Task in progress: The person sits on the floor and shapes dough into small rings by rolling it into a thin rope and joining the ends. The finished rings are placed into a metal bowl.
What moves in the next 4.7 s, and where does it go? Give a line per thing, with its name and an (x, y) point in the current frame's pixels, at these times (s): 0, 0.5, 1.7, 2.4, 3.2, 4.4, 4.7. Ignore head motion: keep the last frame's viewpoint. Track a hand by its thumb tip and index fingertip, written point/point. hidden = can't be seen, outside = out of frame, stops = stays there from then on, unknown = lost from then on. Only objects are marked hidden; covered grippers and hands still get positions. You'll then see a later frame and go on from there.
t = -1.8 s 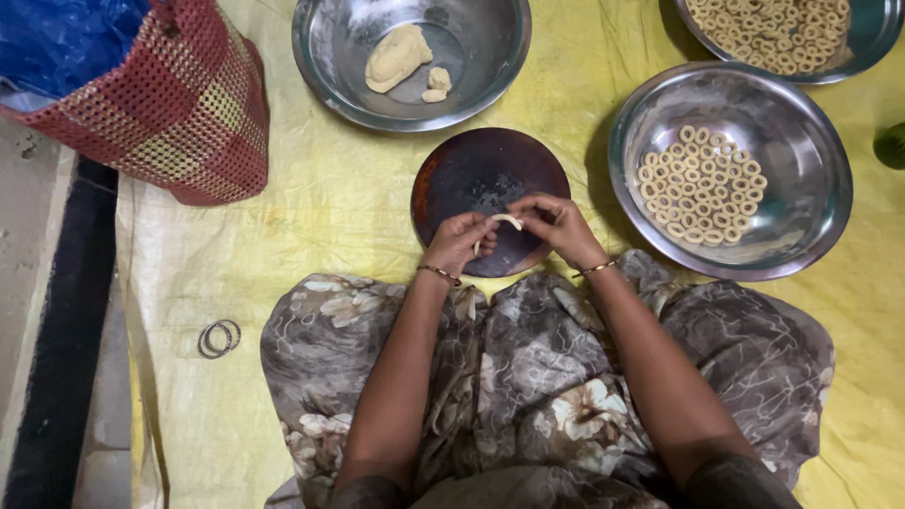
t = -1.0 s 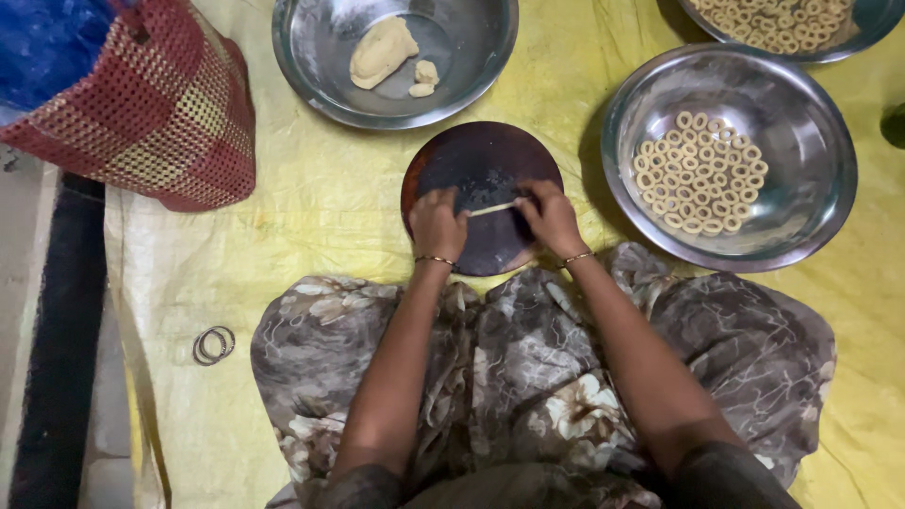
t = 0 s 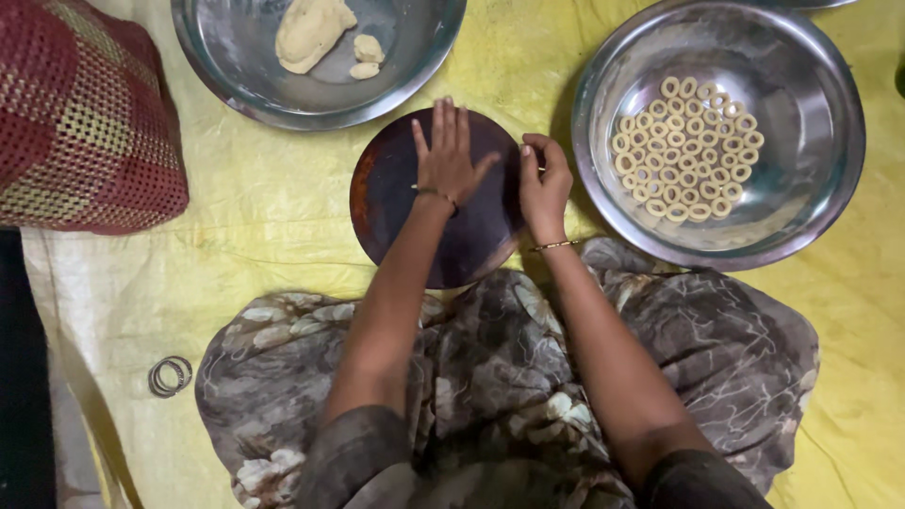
long dough rope shaped into a ring: (458, 219) (459, 229) (465, 223) (462, 202) (472, 182) (461, 255) (470, 243)
left hand: (498, 155)/(458, 105) (518, 268)/(488, 207) (506, 243)/(478, 186) (503, 202)/(477, 147) (478, 140)/(443, 98) (443, 257)/(438, 248) (455, 256)/(449, 244)
right hand: (528, 149)/(528, 140) (534, 147)/(536, 134) (552, 144)/(552, 133) (542, 144)/(544, 136) (532, 148)/(532, 141) (493, 258)/(491, 248) (489, 233)/(488, 224)

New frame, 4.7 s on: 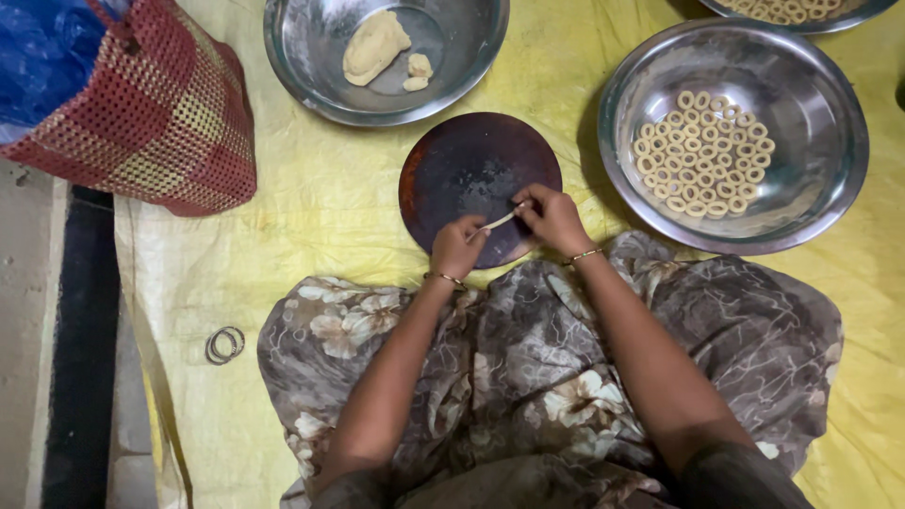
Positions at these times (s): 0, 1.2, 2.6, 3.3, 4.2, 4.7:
long dough rope shaped into a ring: (502, 219) (478, 198) (478, 218) (494, 202) (481, 216) (472, 207)
left hand: (488, 231)/(482, 221) (474, 206)/(476, 198) (471, 212)/(473, 221) (462, 206)/(458, 204) (479, 216)/(476, 203) (466, 209)/(467, 209)
right hand: (520, 208)/(519, 201) (481, 206)/(486, 199) (481, 217)/(476, 208) (497, 195)/(492, 192) stops

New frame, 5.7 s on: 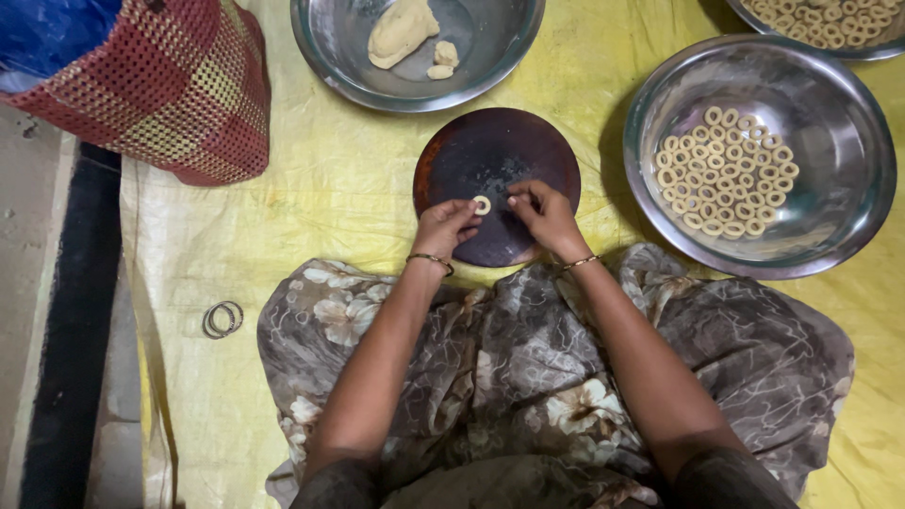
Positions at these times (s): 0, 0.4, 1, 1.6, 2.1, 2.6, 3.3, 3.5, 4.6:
long dough rope shaped into a ring: (481, 205) (490, 199) (595, 149) (708, 119) (698, 121) (697, 124) hidden hidden hidden
left hand: (473, 204)/(477, 207) (470, 198)/(486, 202) (485, 205)/(491, 204) (468, 200)/(452, 180) (465, 194)/(447, 172) (446, 184)/(442, 172) (472, 213)/(475, 212) (464, 214)/(469, 208) (468, 212)/(466, 205)
right hand: (510, 202)/(510, 191) (496, 212)/(505, 195) (600, 146)/(602, 145) (719, 121)/(718, 112) (716, 117)/(712, 113) (715, 119)/(711, 111) (641, 136)/(636, 125) (516, 234)/(512, 215) (496, 214)/(492, 205)

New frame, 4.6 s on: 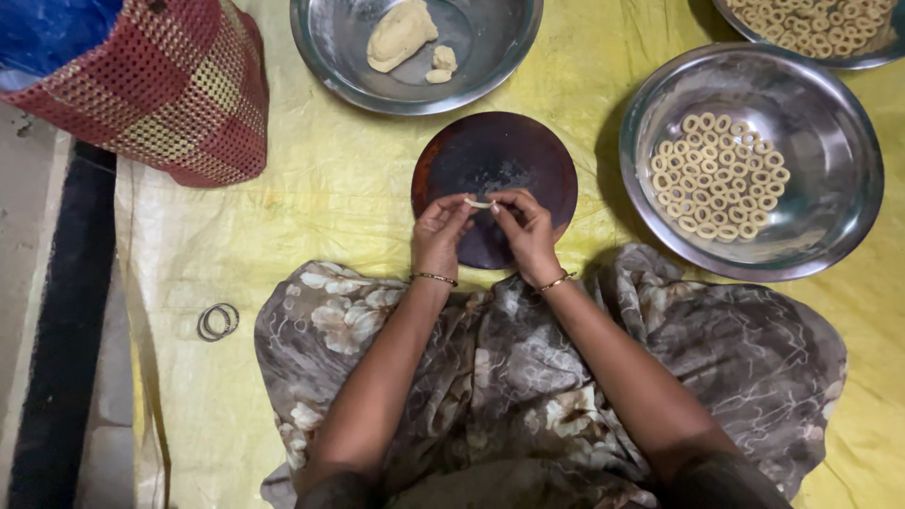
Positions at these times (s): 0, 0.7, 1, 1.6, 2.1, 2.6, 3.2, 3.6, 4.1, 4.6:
short dough strip shaped into a ring: (479, 205) (479, 210) (477, 212) (475, 217) (476, 218) (476, 219) (486, 223) (476, 209) (477, 208) (499, 205)
left hand: (465, 207)/(463, 200) (469, 206)/(470, 198) (469, 206)/(473, 199) (472, 208)/(476, 207) (475, 208)/(476, 204) (471, 208)/(476, 207) (480, 223)/(484, 222) (469, 211)/(471, 212) stops

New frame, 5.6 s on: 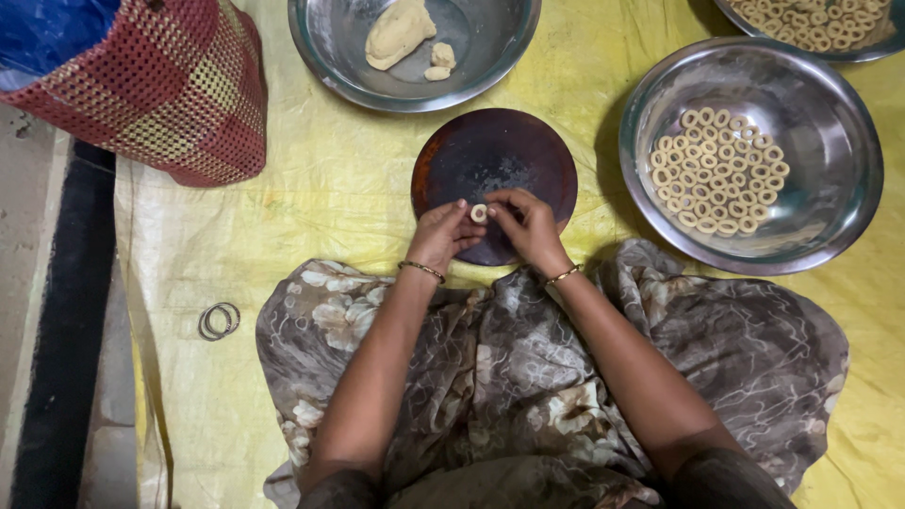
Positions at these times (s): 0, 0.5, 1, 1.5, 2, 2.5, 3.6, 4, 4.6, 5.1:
short dough strip shaped into a ring: (479, 213) (470, 218) (482, 218) (541, 172) (712, 111) hidden hidden hidden hidden hidden
left hand: (465, 200)/(475, 211) (466, 207)/(471, 214) (472, 208)/(478, 215) (479, 215)/(478, 206) (472, 219)/(471, 208) (473, 209)/(471, 201) (469, 212)/(468, 206) (511, 279)/(507, 277) (519, 348)/(502, 334) (503, 378)/(493, 363)
right hand: (491, 210)/(488, 199) (482, 226)/(475, 210) (493, 215)/(488, 208) (553, 168)/(556, 155) (720, 110)/(723, 109) (686, 127)/(690, 126) (694, 122)/(696, 118) (654, 160)/(656, 154) (519, 357)/(523, 349) (514, 378)/(520, 371)

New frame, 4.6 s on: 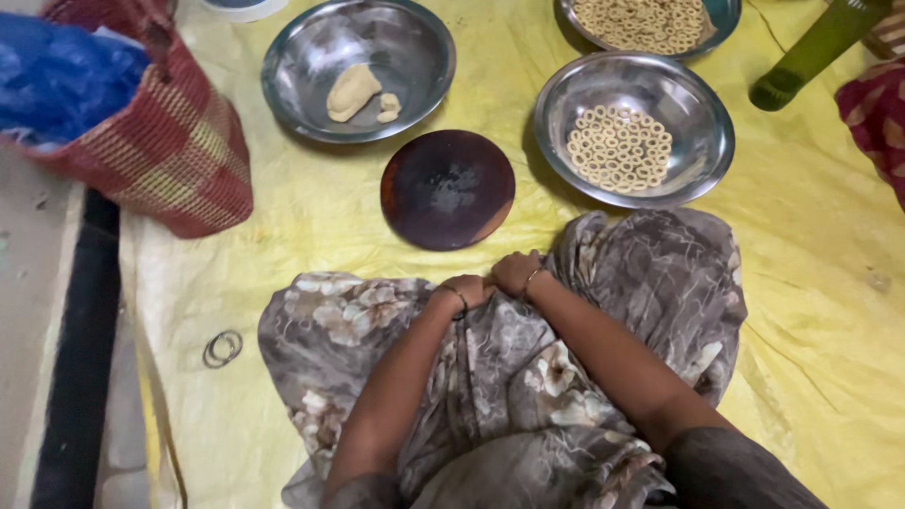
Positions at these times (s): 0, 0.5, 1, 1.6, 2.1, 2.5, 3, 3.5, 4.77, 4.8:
small lumps of dough: (389, 107) (389, 107) (389, 107) (389, 107) (389, 107) (389, 107) (389, 107) (389, 107) (399, 90) (403, 89)
left hand: (497, 291)/(482, 290) (487, 311)/(478, 309) (489, 315)/(489, 313) (481, 310)/(475, 309) (478, 311)/(479, 312) (479, 279)/(467, 286) (394, 137)/(370, 111) (392, 112)/(378, 129) (410, 101)/(397, 87) (414, 98)/(401, 83)
right hand: (494, 287)/(497, 285) (497, 312)/(502, 311) (496, 315)/(503, 314) (491, 300)/(493, 300) (484, 297)/(488, 294) (476, 219)/(478, 205) (461, 205)/(457, 186) (454, 200)/(454, 178) (453, 190)/(453, 173) (453, 190)/(453, 173)

